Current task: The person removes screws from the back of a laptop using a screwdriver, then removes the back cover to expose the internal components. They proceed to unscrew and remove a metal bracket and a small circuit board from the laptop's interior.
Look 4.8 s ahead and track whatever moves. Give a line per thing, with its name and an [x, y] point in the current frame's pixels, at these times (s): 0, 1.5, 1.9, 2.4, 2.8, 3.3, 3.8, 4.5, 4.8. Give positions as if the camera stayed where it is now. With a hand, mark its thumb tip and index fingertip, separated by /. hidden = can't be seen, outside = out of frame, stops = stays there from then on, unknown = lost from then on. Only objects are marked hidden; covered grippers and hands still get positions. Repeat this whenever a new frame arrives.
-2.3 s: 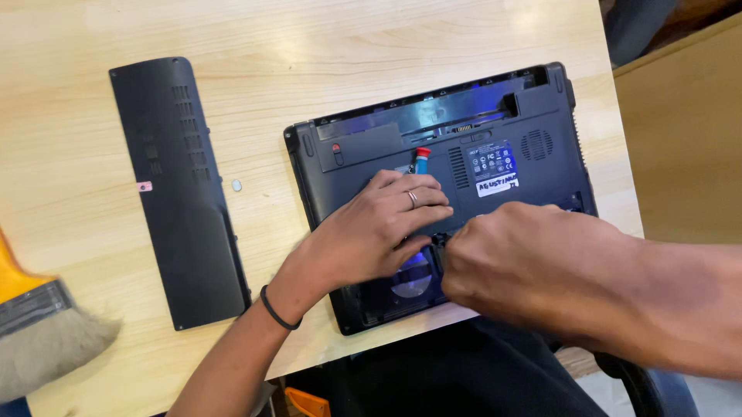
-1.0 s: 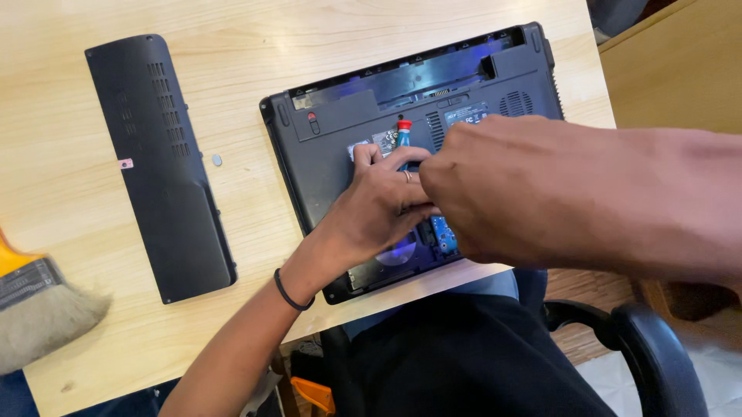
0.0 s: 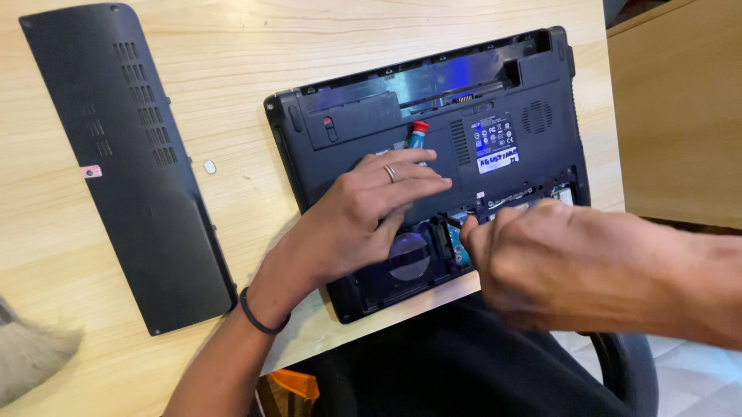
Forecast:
red screwdriver with clear neck and red shaft: [457, 222] [477, 215] [464, 220] [464, 222] [599, 148] [537, 167] [484, 137] [484, 202] hidden
left hand: [405, 198]/[448, 187] [407, 161]/[424, 147] [393, 155]/[408, 139] [389, 158]/[411, 142] [432, 169]/[450, 147] [442, 180]/[442, 159] [431, 171]/[440, 151] [466, 230]/[464, 218] [445, 210]/[455, 205]
right hand: [488, 235]/[528, 253] [512, 235]/[528, 222] [508, 227]/[530, 239] [512, 242]/[549, 230] [636, 176]/[604, 134] [560, 200]/[551, 144] [583, 109]/[593, 81] [502, 227]/[475, 191] [487, 227]/[459, 198]

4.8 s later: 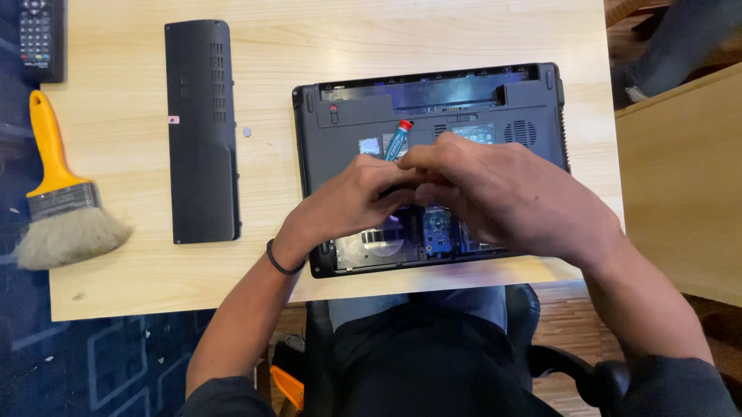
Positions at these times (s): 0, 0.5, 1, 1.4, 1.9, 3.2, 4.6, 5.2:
red screwdriver with clear neck and red shaft: hidden hidden hidden [435, 206] [479, 178] [581, 109] stops
left hand: [417, 194]/[426, 191] [413, 195]/[416, 200] [417, 206]/[434, 209] [432, 214]/[442, 208] [402, 240]/[402, 216] [417, 243]/[415, 204] [413, 233]/[414, 210] [417, 240]/[417, 207]
right hand: [429, 194]/[407, 164] [425, 201]/[413, 177] [429, 210]/[490, 217] [470, 202]/[481, 221] [494, 194]/[469, 167] [583, 117]/[587, 99] [578, 119]/[580, 103] [578, 119]/[579, 108]

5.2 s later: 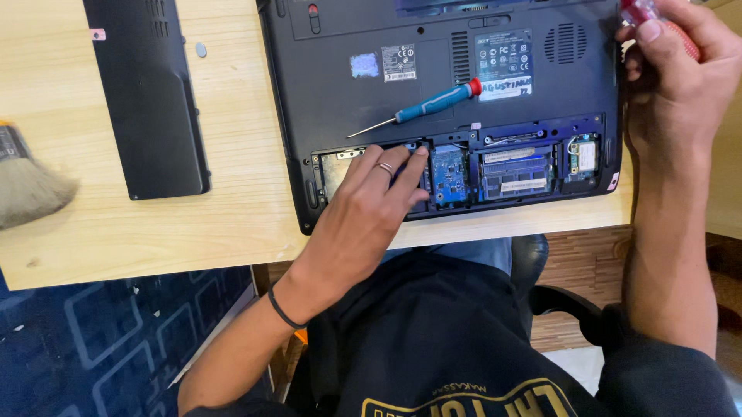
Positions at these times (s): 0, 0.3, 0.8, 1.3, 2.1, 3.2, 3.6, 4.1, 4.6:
red screwdriver with clear neck and red shaft: [639, 12] [637, 11] [637, 12] [650, 26] [655, 18] [647, 3] outside [663, 14] [496, 122]
left hand: [423, 192]/[424, 151] [417, 190]/[426, 164] [418, 192]/[421, 173] [417, 196]/[424, 178] [417, 188]/[424, 164] [405, 181]/[428, 151] [418, 195]/[422, 158] [388, 199]/[424, 166] [457, 156]/[466, 131]
right hand: [641, 24]/[642, 8] [639, 23]/[640, 9] [640, 23]/[641, 7] [642, 20]/[642, 2] [660, 13]/[646, 1] [656, 7]/outside [663, 1]/outside [652, 32]/[683, 15] [505, 164]/[515, 98]

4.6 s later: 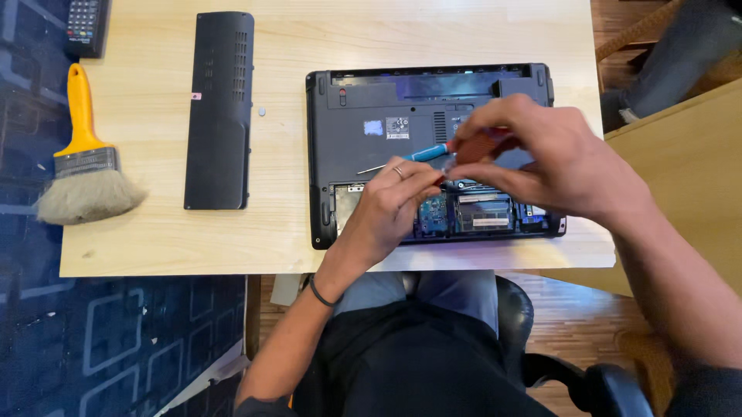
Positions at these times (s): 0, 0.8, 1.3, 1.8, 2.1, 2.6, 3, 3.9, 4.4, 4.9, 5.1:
small blue screwdriver with red cap: [415, 158] [415, 158] [383, 142] [287, 168] [293, 146] [295, 168] [303, 130] [392, 149] [394, 148] [427, 163] hidden
red screwdriver with clear neck and red shaft: [457, 159] [436, 166] [431, 174] [430, 176] [422, 178] [511, 36] [477, 40] [474, 42] [475, 41] [475, 33] [485, 51]
left hand: [434, 188]/[440, 169] [419, 178]/[422, 168] [363, 156]/[364, 144] [289, 186]/[283, 173] [321, 174]/[310, 150] [300, 179]/[282, 160] [322, 160]/[317, 147] [397, 161]/[399, 155] [394, 161]/[400, 156] [419, 185]/[424, 153] [411, 186]/[427, 188]
right hand: [460, 180]/[462, 136] [423, 170]/[430, 147] [430, 174]/[463, 167] [454, 152]/[480, 164] [477, 143]/[437, 171] [515, 58]/[505, 40] [477, 44]/[486, 32] [478, 52]/[485, 36] [480, 51]/[490, 41] [472, 30]/[483, 52] [402, 167]/[437, 169]

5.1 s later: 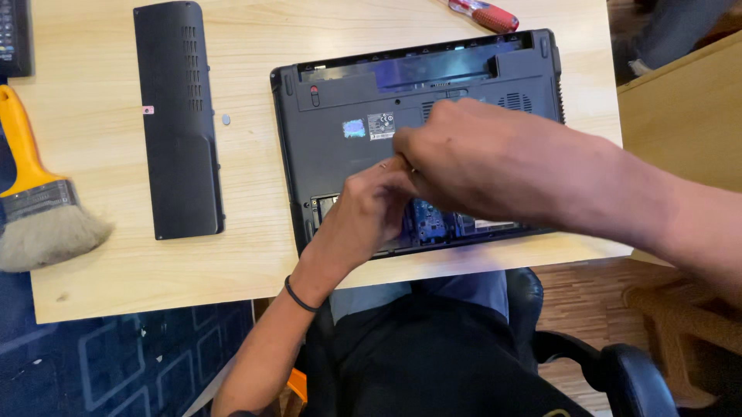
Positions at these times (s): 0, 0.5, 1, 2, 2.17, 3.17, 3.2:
left hand: [402, 193]/[420, 197] [418, 183]/[426, 181] [395, 184]/[400, 195] [377, 177]/[386, 154] stops
right hand: [388, 182]/[429, 179] [461, 171]/[477, 189] [444, 164]/[472, 211] [476, 211]/[468, 217] [461, 203]/[462, 211] [483, 214]/[447, 195] [475, 206]/[454, 195]

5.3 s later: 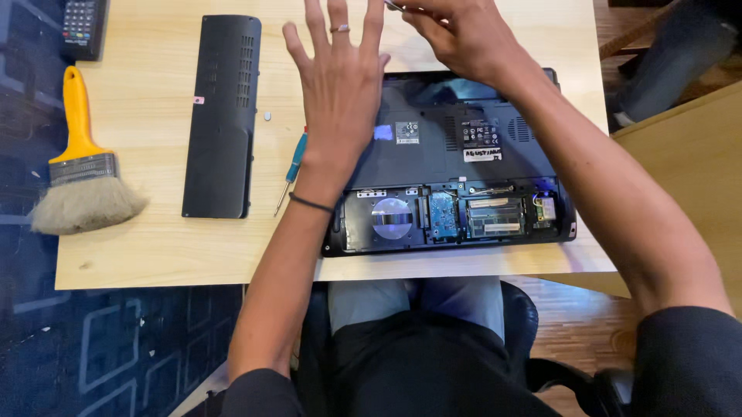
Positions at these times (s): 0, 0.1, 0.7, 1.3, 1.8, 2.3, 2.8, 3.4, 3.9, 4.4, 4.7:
long dark-shaft screwdriver with red handle: hidden hidden [324, 31] [439, 132] [450, 112] [462, 146] [462, 167] [462, 157] [467, 170] [471, 159] [468, 164]
left hand: [384, 51]/outside [363, 12]/outside [313, 49]/[328, 55] [428, 178]/[437, 179] [434, 183]/[438, 168] [430, 188]/[437, 182] [447, 185]/[464, 171] [452, 182]/[458, 170] [459, 188]/[461, 183] [463, 182]/[469, 180] [463, 181]/[468, 176]
right hand: [409, 15]/[397, 8] [410, 6]/outside [430, 15]/[425, 44] [480, 145]/[405, 52] [432, 133]/[450, 92] [440, 156]/[510, 144] [464, 161]/[475, 164] [484, 157]/[457, 143] [475, 157]/[519, 162] [522, 159]/[502, 162] [534, 148]/[477, 166]

